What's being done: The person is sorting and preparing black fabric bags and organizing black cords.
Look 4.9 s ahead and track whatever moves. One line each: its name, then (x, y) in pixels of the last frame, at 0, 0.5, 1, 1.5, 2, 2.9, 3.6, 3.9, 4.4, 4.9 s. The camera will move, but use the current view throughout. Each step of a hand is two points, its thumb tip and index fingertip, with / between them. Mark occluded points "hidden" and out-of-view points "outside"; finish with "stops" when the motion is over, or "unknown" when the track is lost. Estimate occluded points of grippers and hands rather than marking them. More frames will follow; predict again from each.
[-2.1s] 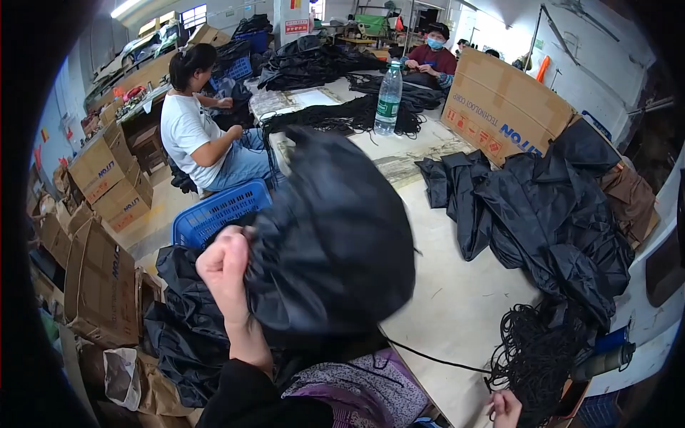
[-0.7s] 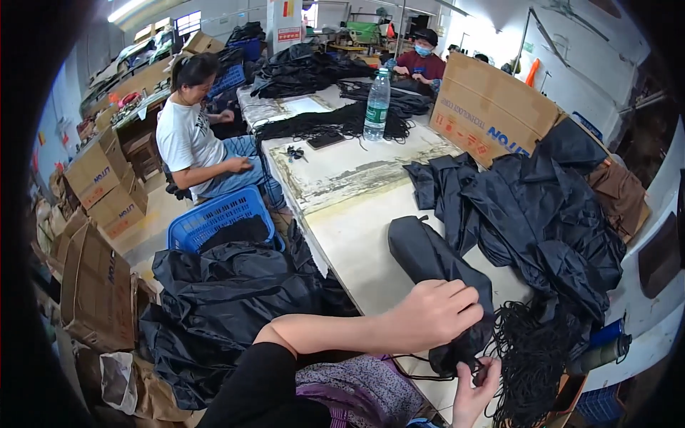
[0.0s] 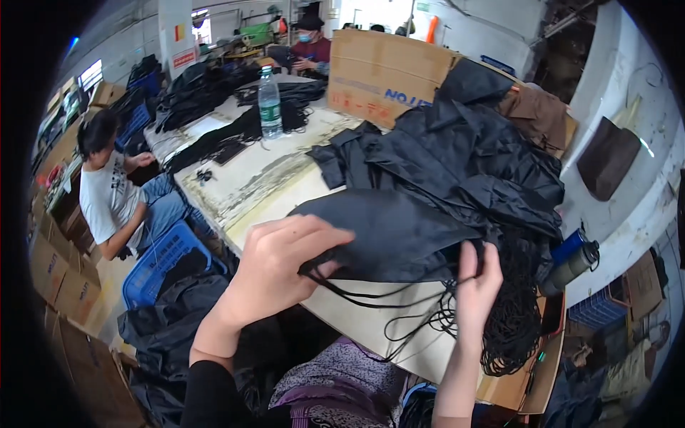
black drawstring bag: (391, 235) (381, 318) (432, 330) (286, 235) (264, 222) (282, 218) (272, 228) (261, 230) (261, 225) (260, 223)
thin wire threading tool: hidden hidden hidden hidden (405, 270) (383, 304) hidden hidden hidden hidden
left hand: (321, 259)/(340, 234) (304, 329)/(336, 194) (391, 374)/(392, 337) (261, 221)/(257, 214) (306, 230)/(293, 207) (335, 287)/(334, 282) (345, 254)/(347, 236) (325, 230)/(327, 225) (316, 229)/(322, 225) (312, 215)/(315, 205)
right hand: (468, 250)/(473, 247) (480, 251)/(478, 238) (461, 270)/(454, 265) (405, 253)/(400, 257) (402, 261)/(391, 262) (391, 320)/(394, 307) (448, 336)/(450, 338) (475, 350)/(473, 351) (546, 373)/(543, 372) (520, 358)/(522, 355)

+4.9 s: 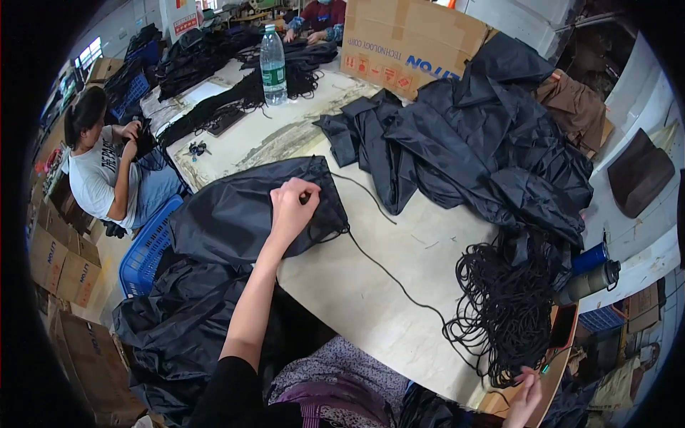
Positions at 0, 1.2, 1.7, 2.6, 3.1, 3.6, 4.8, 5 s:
black drawstring bag: (255, 212) (300, 263) (301, 248) (276, 218) (275, 201) (268, 214) stops
thin wire threading tool: hidden hidden (629, 378) (523, 128) (516, 76) (500, 351) hidden hidden
left hand: (316, 202)/(319, 191) (319, 194)/(329, 189) (299, 164)/(306, 162) (321, 243)/(318, 208) (314, 223)/(305, 221) (415, 290)/(420, 274) (417, 369)/(420, 364) (416, 374)/(421, 367)
right hand: (528, 378)/(529, 373) (526, 362)/(508, 377) (624, 388)/(611, 390) (528, 133)/(531, 161) (504, 98)/(502, 135) (502, 356)/(485, 364) (463, 364)/(472, 359) (462, 365)/(471, 361)

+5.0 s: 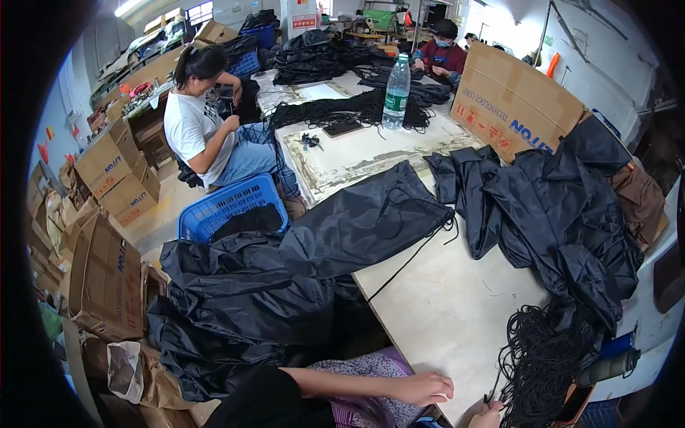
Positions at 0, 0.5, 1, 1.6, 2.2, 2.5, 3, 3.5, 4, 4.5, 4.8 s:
black cord: (497, 383) (478, 386) (455, 394) (444, 361) (439, 394) (429, 338) (457, 369) (475, 375) (466, 345) (457, 396) (445, 401)
left hand: (443, 402)/(449, 398) (466, 413)/(475, 411) (432, 385)/(432, 386) (454, 402)/(455, 401) (395, 378)/(401, 380) (352, 261)/(355, 277) (337, 340)/(336, 328) (303, 309)/(298, 298) (442, 394)/(450, 390) (416, 405)/(416, 409) (401, 393)/(399, 399)
right hand: (482, 409)/(490, 408) (470, 414)/(469, 410) (505, 427)/(503, 426) (458, 417)/(457, 411) outside outside unknown

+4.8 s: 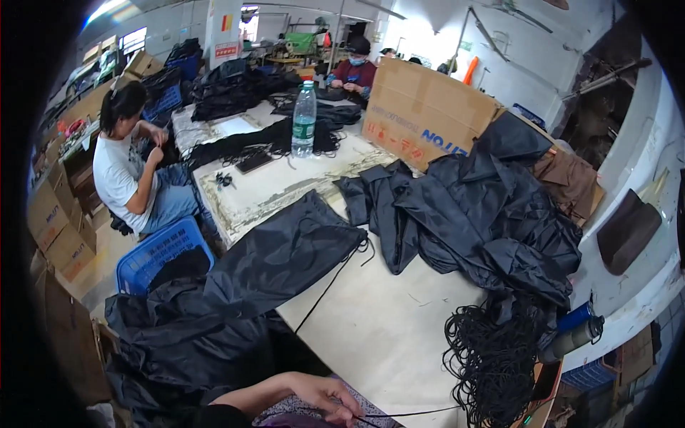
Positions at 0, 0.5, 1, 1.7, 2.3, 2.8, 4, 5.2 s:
black cord: (396, 415) (402, 360) (397, 364) (375, 359) (377, 357) stops
thin wire threading tool: hidden hidden hidden (440, 416) (422, 406) (408, 397) (417, 381) (420, 418)
left hand: (348, 416)/(350, 422) (396, 369)/(400, 346) (377, 361)/(382, 370) (398, 407)/(410, 394) (367, 366)/(371, 375) (401, 421)/(407, 416) (380, 389)/(390, 390) (407, 420)/(411, 424)
right hand: outside outside outside (440, 424)/(439, 422) outside (438, 400)/(424, 398) (425, 403)/(425, 395) (438, 416)/(438, 411)

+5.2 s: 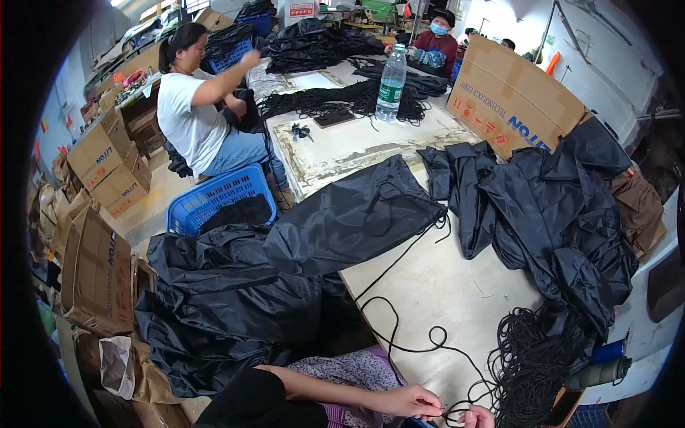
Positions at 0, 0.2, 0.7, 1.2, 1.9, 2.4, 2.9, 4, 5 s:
thin wire threading tool: (449, 412) (452, 408) (451, 406) (449, 405) (447, 401) (444, 398) (440, 388) (449, 386) (454, 392)
left hand: (438, 412)/(438, 417) (441, 412)/(442, 416) (442, 408)/(443, 412) (444, 402)/(448, 404) (442, 400)/(448, 399) (431, 392)/(437, 392) (430, 392)/(434, 390) (442, 391)/(447, 390) (449, 401)/(452, 397)
right hand: (467, 414)/(468, 409) (453, 410)/(462, 397) (448, 414)/(451, 402) (451, 410)/(449, 405) (449, 407)/(449, 400) (457, 403)/(456, 397) (448, 395)/(454, 392) (456, 388)/(457, 384) (460, 395)/(463, 389)

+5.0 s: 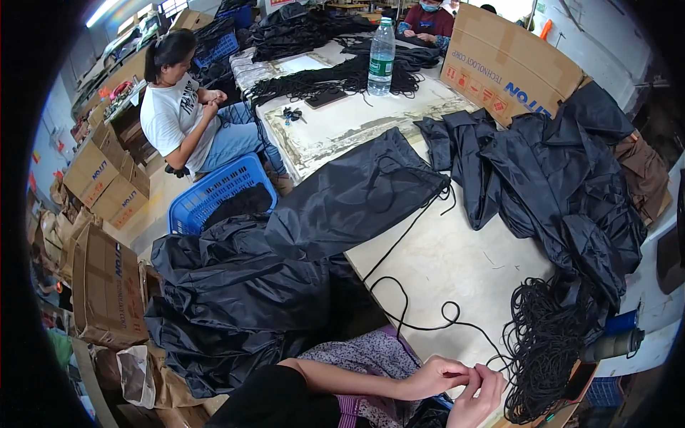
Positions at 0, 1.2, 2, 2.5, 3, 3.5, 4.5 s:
black fabric bag: hidden hidden hidden (537, 191) (537, 191) (541, 164) (495, 317)
left hand: (466, 379)/(469, 375) (461, 367)/(469, 361) (464, 373)/(467, 370) (502, 165)/(489, 158) (502, 166)/(491, 153) (544, 108)/(544, 112) (441, 352)/(447, 346)
right hand: (477, 373)/(480, 368) (502, 380)/(517, 367) (471, 366)/(472, 356) (499, 412)/(489, 411) (499, 395)/(491, 395) (486, 398)/(478, 394) (463, 376)/(463, 370)

